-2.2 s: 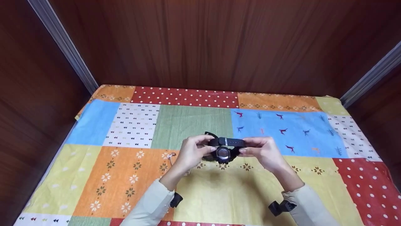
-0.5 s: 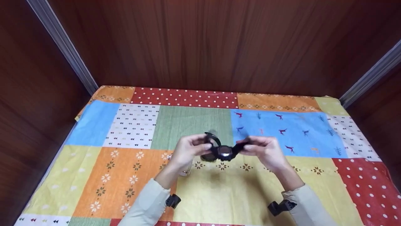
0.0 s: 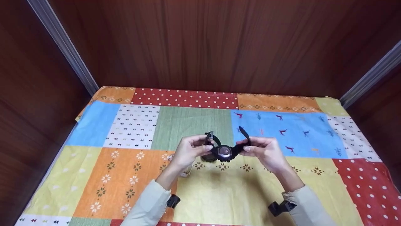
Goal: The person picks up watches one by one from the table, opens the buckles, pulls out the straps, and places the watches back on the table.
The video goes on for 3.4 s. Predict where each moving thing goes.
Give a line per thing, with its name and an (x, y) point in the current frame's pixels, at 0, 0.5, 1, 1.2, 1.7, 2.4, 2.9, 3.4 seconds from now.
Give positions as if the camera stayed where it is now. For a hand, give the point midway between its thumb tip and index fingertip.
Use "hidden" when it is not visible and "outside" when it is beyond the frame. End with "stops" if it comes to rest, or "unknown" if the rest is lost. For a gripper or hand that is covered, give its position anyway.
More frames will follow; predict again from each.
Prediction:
black digital wristwatch: (226, 153) (227, 156) (230, 160) (231, 160) (237, 160) (243, 160) stops
left hand: (215, 141) (218, 142) (222, 144) (224, 144) (230, 143) (235, 142) stops
right hand: (245, 143) (244, 146) (247, 147) (248, 147) (251, 145) (258, 146) stops

